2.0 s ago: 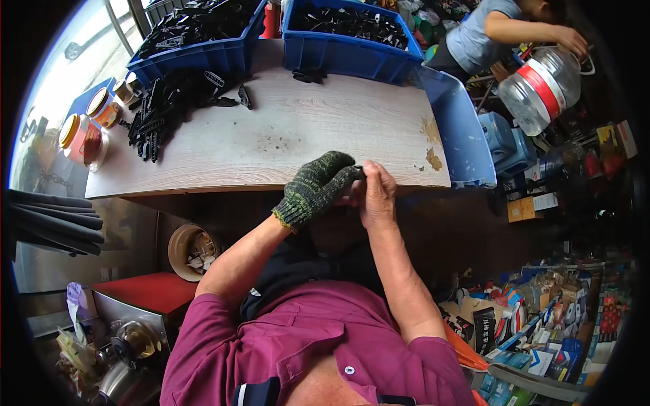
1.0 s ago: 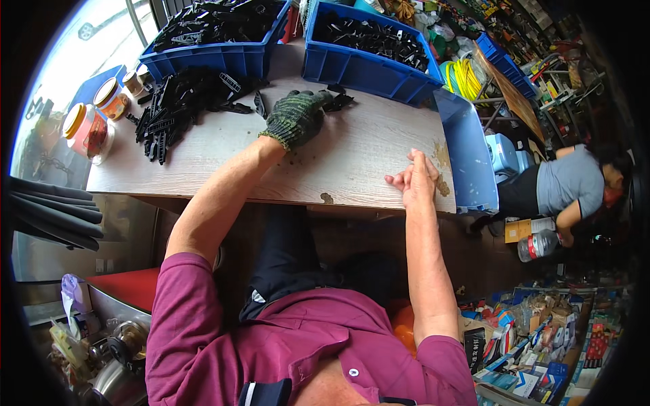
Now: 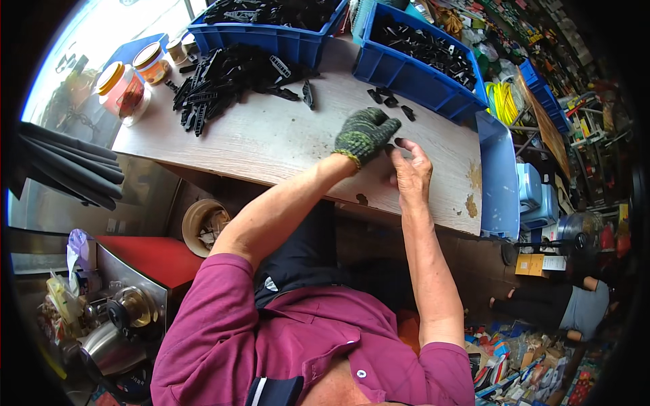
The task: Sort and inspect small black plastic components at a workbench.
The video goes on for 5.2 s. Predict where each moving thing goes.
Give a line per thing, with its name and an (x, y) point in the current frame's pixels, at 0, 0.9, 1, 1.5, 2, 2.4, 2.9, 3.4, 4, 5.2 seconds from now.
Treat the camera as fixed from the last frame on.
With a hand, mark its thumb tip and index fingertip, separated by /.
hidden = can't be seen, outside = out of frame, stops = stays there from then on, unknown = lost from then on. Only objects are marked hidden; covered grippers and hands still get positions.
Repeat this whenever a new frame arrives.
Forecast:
small black plastic clip: (399, 143) (396, 148) (395, 148) (393, 151) (391, 155) (395, 155) (395, 158) (408, 160) hidden hidden
long black plastic lever: (287, 94) (287, 94) (287, 94) (287, 94) (307, 112) (325, 129) (384, 161) (398, 160) hidden hidden
left hand: (397, 124)/(386, 128) (400, 146)/(395, 136) (400, 151)/(396, 142) (390, 143)/(392, 145) (297, 117)/(293, 110) (321, 136)/(320, 129) (374, 159)/(377, 149) (354, 134)/(365, 120) (339, 111)/(347, 102) (378, 156)/(374, 146)
right hand: (391, 149)/(395, 142) (410, 149)/(402, 157) (408, 147)/(400, 156) (398, 146)/(393, 158) (404, 147)/(395, 161) (408, 149)/(398, 163) (406, 153)/(397, 164) (422, 153)/(411, 170) (451, 134)/(451, 142) (383, 138)/(378, 142)

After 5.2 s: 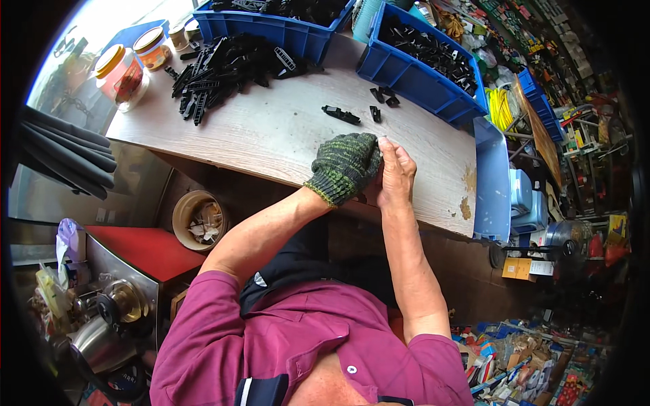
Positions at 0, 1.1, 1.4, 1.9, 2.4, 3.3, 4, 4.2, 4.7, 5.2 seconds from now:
long black plastic lever: (342, 115) (385, 162) (385, 159) (409, 153) hidden hidden hidden hidden hidden hidden
small black plastic clip: hidden (395, 157) (394, 157) (418, 155) hidden hidden hidden hidden hidden hidden
small black plastic clip: (376, 114) (376, 114) (376, 114) (376, 114) (384, 121) (385, 142) (391, 143) stops
long black plastic lever: (284, 59) (284, 59) (284, 59) (284, 59) (284, 59) (284, 59) (284, 76) (284, 81) (284, 95) (311, 103)
left hand: (378, 156)/(374, 145) (378, 164)/(380, 153) (378, 151)/(380, 143) (371, 118)/(375, 111) (373, 126)/(378, 120) (383, 142)/(383, 136) (293, 71)/(301, 58) (301, 76)/(306, 64) (284, 96)/(290, 82) (308, 110)/(320, 94)
right hand: (384, 138)/(378, 142) (408, 150)/(394, 157) (402, 155)/(394, 168) (430, 150)/(420, 167) (431, 136)/(421, 146) (400, 136)/(388, 150) (403, 138)/(391, 156) stops

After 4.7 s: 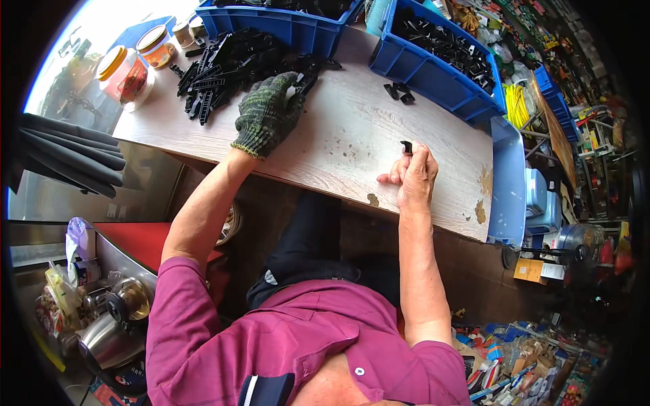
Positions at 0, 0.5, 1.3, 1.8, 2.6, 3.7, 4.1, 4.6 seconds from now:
small black plastic clip: (406, 146) (407, 148) (414, 148) (411, 151) (490, 162) hidden hidden hidden
long black plastic lever: (292, 91) (321, 100) (366, 116) (399, 153) (484, 156) hidden hidden hidden
long black plastic lever: hidden hidden (313, 75) (313, 75) (313, 75) (313, 75) (337, 90) (366, 110)
small black plastic clip: (391, 91) (391, 91) (391, 91) (391, 91) hidden hidden (409, 147) (416, 147)
left hand: (293, 92)/(299, 78) (318, 106)/(331, 90) (355, 122)/(355, 111) (389, 150)/(391, 142) (386, 91)/(401, 88) (400, 133)/(401, 127) (323, 83)/(313, 74) (361, 116)/(356, 110)
right hand: (418, 140)/(404, 153) (418, 143)/(407, 157) (424, 143)/(409, 156) (423, 147)/(410, 156) (500, 164)/(489, 170) (411, 135)/(405, 141) (420, 137)/(413, 153) (428, 142)/(418, 157)

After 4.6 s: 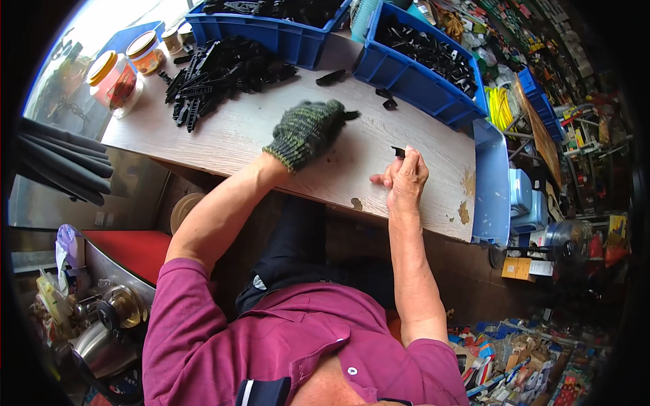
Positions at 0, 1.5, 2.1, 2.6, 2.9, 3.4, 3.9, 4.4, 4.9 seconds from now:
long black plastic lever: (348, 116) (445, 152) hidden hidden hidden hidden hidden hidden hidden
small black plastic clip: (398, 151) (452, 155) hidden hidden hidden hidden hidden hidden hidden
long black plastic lever: (330, 77) hidden (331, 111) (332, 110) (332, 109) (330, 110) (328, 111) (328, 111) (372, 145)
small black plastic clip: (390, 105) (390, 105) (390, 105) (386, 102) (383, 99) (378, 108) (362, 127) (367, 140) (386, 140)
left hand: (344, 122)/(339, 116) (338, 73)/(330, 69) (335, 112)/(325, 106) (339, 114)/(323, 112) (341, 113)/(325, 111) (343, 115)/(334, 101) (363, 145)/(360, 135) (344, 128)/(337, 111) (359, 147)/(358, 137)
right hand: (410, 145)/(401, 160) (465, 156)/(455, 165) (418, 126)/(422, 126) (388, 109)/(393, 99) (384, 108)/(391, 103) (383, 112)/(384, 119) (365, 131)/(364, 135) (380, 129)/(375, 147) (401, 134)/(386, 145)

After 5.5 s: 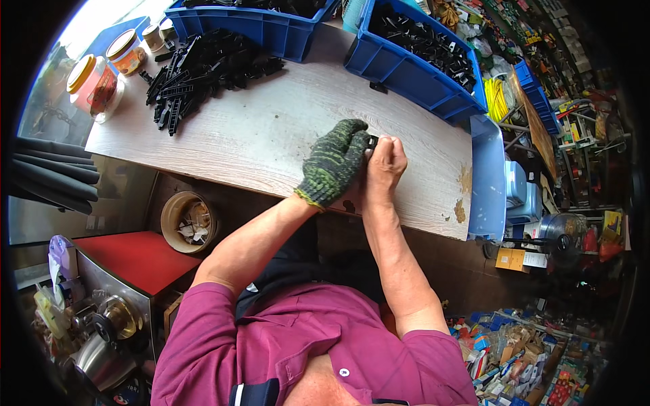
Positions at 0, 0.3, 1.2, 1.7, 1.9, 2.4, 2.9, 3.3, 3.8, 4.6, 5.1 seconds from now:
small black plastic clip: (378, 87) (378, 87) (378, 87) (374, 86) (375, 87) (359, 132) (351, 141) (351, 142) (374, 142) (382, 149) (453, 157)
long black plastic lever: hidden hidden (303, 93) (300, 98) (307, 97) (307, 104) (307, 104) (307, 104) (328, 119) (378, 151) (444, 152)
left hand: (362, 139)/(361, 129) (369, 144)/(369, 132) (297, 98)/(304, 87) (293, 103)/(292, 91) (307, 102)/(305, 85) (336, 137)/(342, 113) (350, 130)/(351, 120) (344, 126)/(345, 117) (318, 119)/(320, 110) (373, 148)/(371, 130) (375, 151)/(374, 137)
right hand: (387, 137)/(379, 151) (391, 135)/(385, 151) (408, 110)/(408, 115) (378, 90)/(383, 91) (378, 91)/(381, 93) (371, 128)/(368, 132) (360, 137)/(355, 144) (364, 134)/(358, 145) (386, 132)/(377, 151) (391, 138)/(386, 156) (463, 151)/(449, 161)

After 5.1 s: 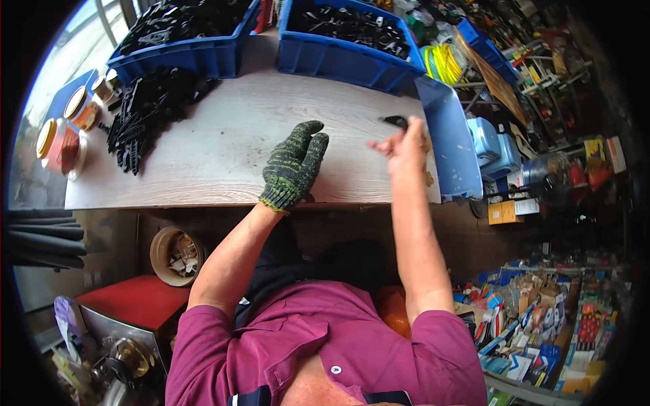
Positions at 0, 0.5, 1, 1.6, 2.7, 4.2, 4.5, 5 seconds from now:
glass teapot with black lid: (127, 361) (127, 361) (127, 361) (127, 361) (127, 361) (94, 342) stops
left hand: (322, 137)/(319, 125) (337, 144)/(330, 127) (308, 199)/(302, 183) (171, 373)/(153, 384) (161, 359)/(154, 360) (120, 340)/(110, 347) (125, 338)/(118, 339) (135, 349)/(130, 344)
right hand: (413, 115)/(403, 129) (443, 138)/(435, 138) (408, 127)/(404, 127) (397, 118)/(393, 122) (398, 120)/(393, 123) (402, 124)/(395, 126) stops

